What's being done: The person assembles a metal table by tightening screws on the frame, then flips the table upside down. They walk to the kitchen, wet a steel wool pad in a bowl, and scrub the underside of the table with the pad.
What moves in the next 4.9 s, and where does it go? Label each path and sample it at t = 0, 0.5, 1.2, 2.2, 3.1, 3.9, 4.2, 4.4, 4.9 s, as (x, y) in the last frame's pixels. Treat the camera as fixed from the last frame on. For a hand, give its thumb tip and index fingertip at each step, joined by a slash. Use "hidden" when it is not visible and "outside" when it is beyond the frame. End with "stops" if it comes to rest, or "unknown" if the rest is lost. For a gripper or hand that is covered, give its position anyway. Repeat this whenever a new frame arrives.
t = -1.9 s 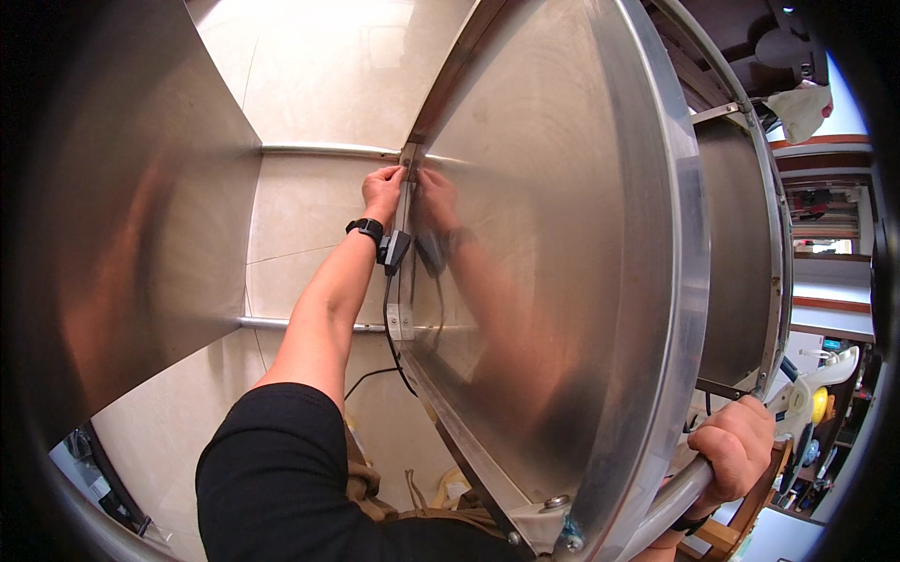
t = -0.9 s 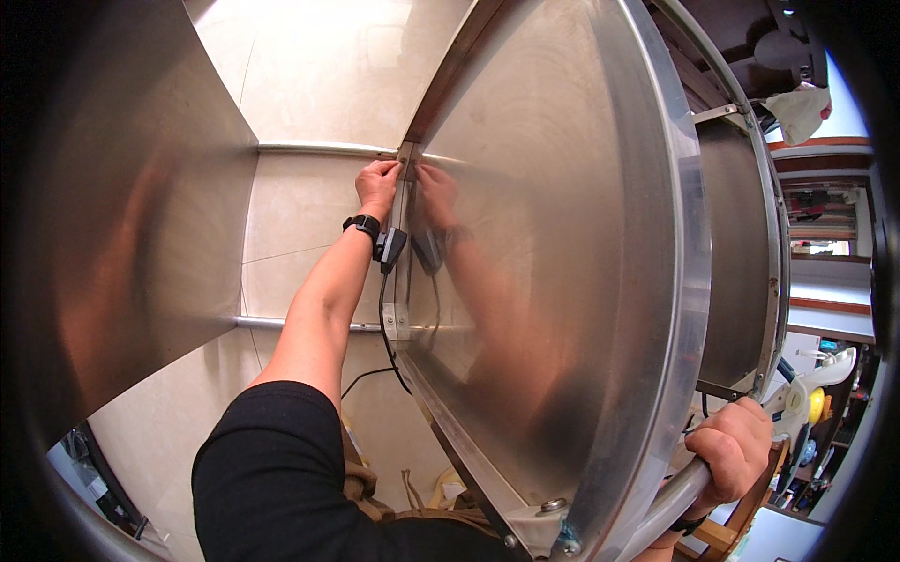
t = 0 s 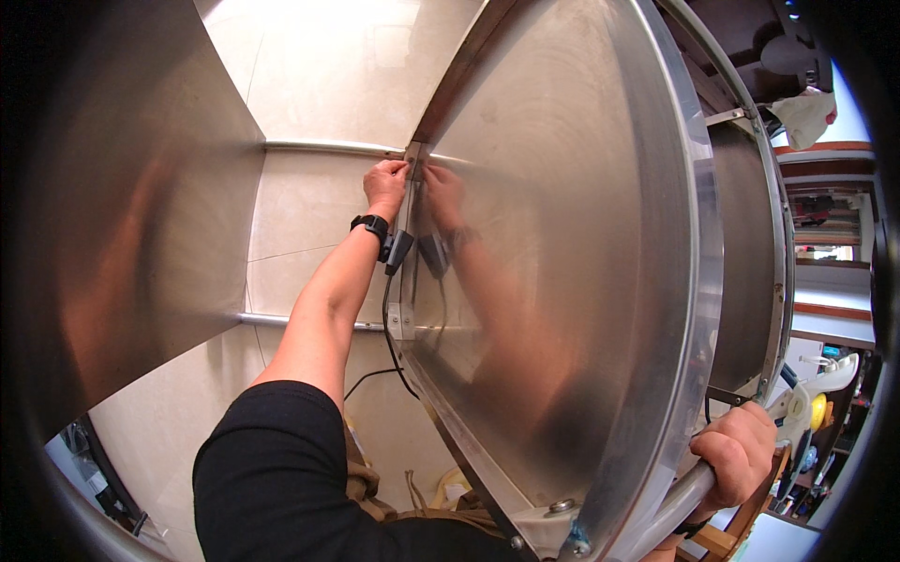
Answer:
right hand: (648, 483)/(703, 442) (646, 487)/(704, 443) (646, 486)/(704, 444) (659, 467)/(703, 443) (674, 468)/(702, 446) (680, 459)/(703, 447) stops

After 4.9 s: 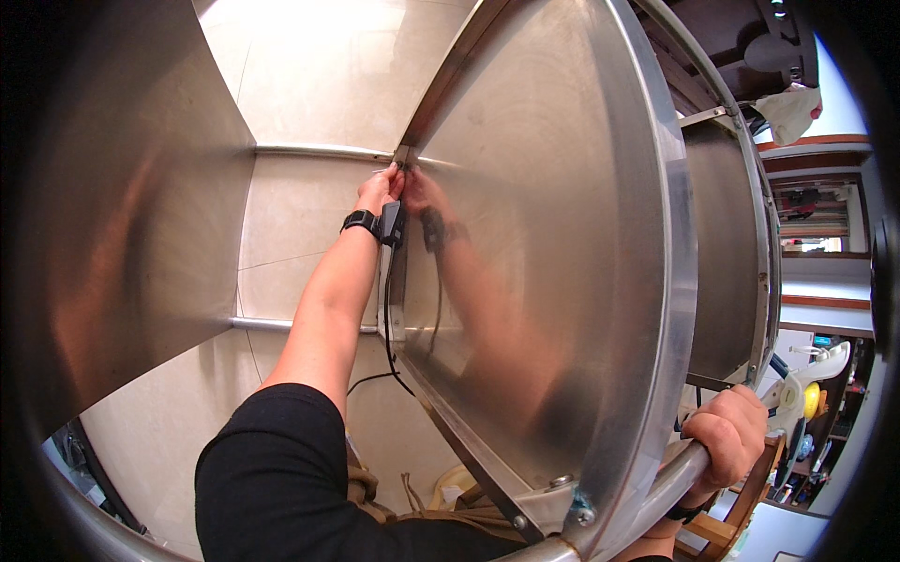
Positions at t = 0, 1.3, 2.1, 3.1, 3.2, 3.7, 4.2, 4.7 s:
left hand: (393, 163)/(393, 167) (395, 167)/(392, 166) (396, 168)/(394, 167) (401, 171)/(394, 178) (401, 171)/(393, 177) (390, 162)/(385, 148) (397, 157)/(396, 156) (388, 175)/(385, 174)
right hand: (670, 438)/(694, 429) (678, 441)/(695, 427) (671, 437)/(695, 426) (670, 444)/(695, 428) (669, 445)/(694, 428) (660, 454)/(692, 430) stops

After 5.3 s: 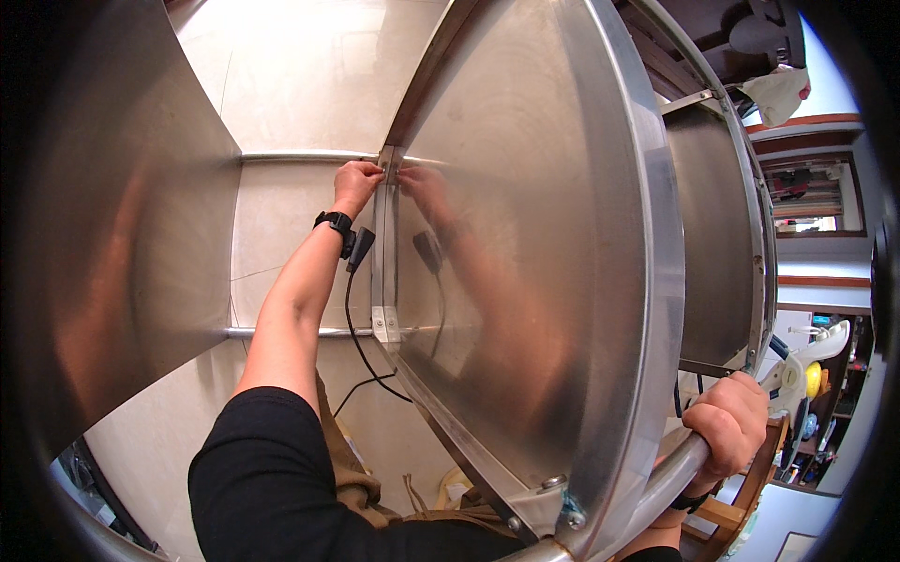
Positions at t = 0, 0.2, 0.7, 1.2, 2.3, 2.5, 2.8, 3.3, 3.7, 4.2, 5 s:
left hand: (382, 176)/(380, 171) (383, 176)/(381, 171) (382, 174)/(380, 171) (383, 173)/(381, 171) (388, 174)/(388, 174) (388, 173)/(388, 175) (388, 173)/(389, 170) (384, 183)/(388, 172) (382, 187)/(386, 176) (363, 181)/(364, 172) (385, 181)/(382, 179)

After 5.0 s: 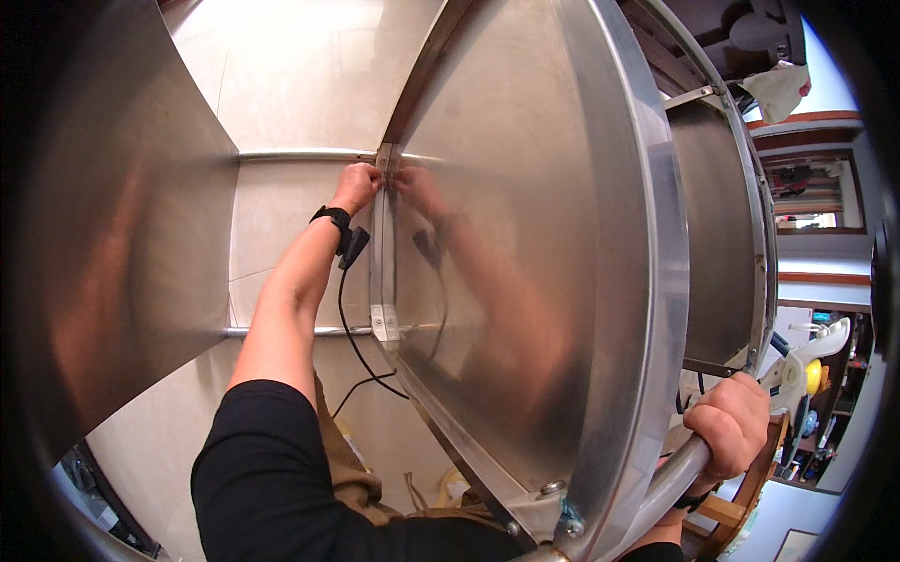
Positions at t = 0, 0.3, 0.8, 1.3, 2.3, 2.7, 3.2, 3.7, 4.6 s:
left hand: (381, 176)/(379, 175) (375, 166)/(374, 167) (370, 166)/(370, 169) (368, 167)/(370, 170) (371, 169)/(371, 174) (378, 168)/(372, 170) (381, 159)/(382, 168) (384, 162)/(384, 170) (380, 153)/(376, 167)
right hand: (660, 446)/(695, 420) (659, 445)/(696, 418) (646, 448)/(695, 421) (651, 442)/(696, 419) (654, 442)/(696, 419) (660, 435)/(698, 418) (656, 443)/(699, 418) (664, 437)/(700, 416) (669, 472)/(703, 419)

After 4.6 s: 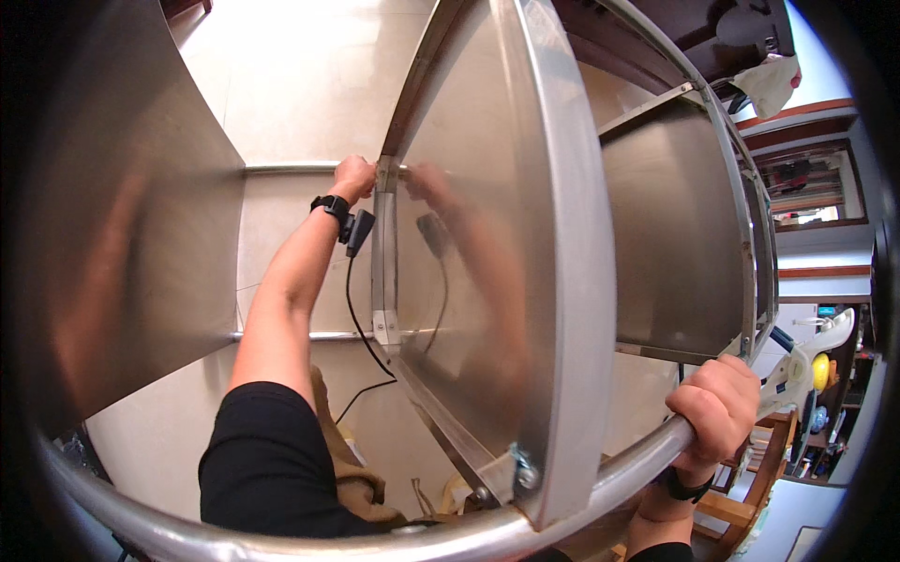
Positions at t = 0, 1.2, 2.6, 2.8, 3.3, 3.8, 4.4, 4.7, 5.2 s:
small silver hex key: hidden hidden (545, 427) (564, 444) (573, 439) (566, 443) (563, 460) stops
left hand: (369, 163)/(366, 177) (353, 328)/(361, 320) (536, 423)/(536, 417) (552, 429)/(548, 431) (561, 423)/(546, 433) (559, 429)/(543, 436) (558, 452)/(544, 454) (562, 449)/(541, 455) (563, 447)/(542, 459)
right hand: (641, 454)/(682, 403) (601, 399)/(654, 375) (590, 446)/(620, 441) (592, 449)/(626, 443) (594, 436)/(623, 444) (595, 439)/(627, 444) (585, 461)/(632, 452) (577, 469)/(633, 455) (562, 489)/(635, 465)

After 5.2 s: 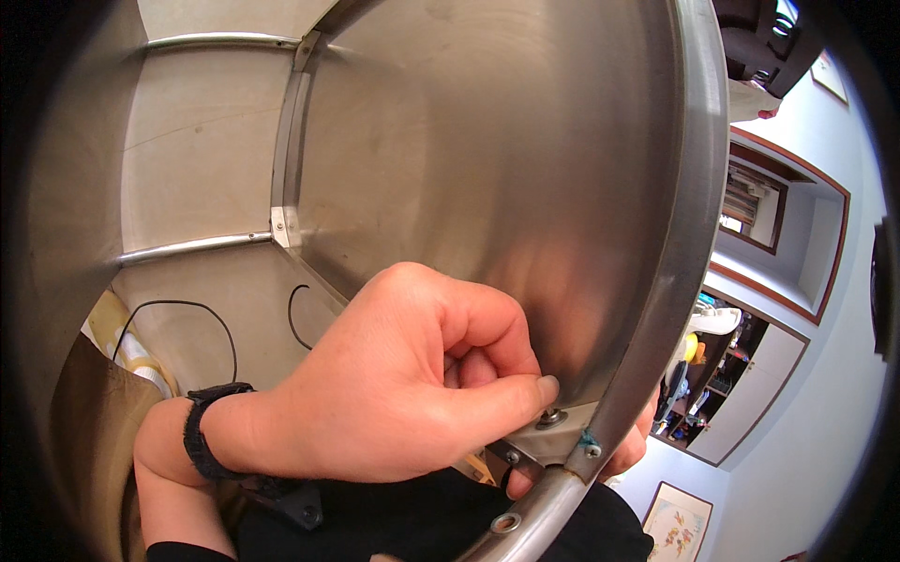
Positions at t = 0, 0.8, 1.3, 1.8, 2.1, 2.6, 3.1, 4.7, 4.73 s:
small silver hex key: (547, 412) (550, 419) (551, 415) (534, 390) (523, 374) (523, 359) (429, 378) (550, 312) (546, 316)
left hand: (548, 395)/(521, 409) (539, 405)/(513, 419) (544, 403)/(511, 419) (552, 394)/(514, 414) (513, 413)/(485, 394) (487, 393)/(470, 367) (511, 340)/(502, 328) (506, 348)/(524, 314) (506, 359)/(523, 319)
right hand: (524, 439)/(591, 412) (545, 417)/(591, 415) (546, 404)/(587, 406) (547, 391)/(584, 395) (551, 379)/(580, 385) (549, 382)/(575, 389) (557, 392)/(585, 384) (510, 455)/(618, 395) (509, 453)/(617, 395)

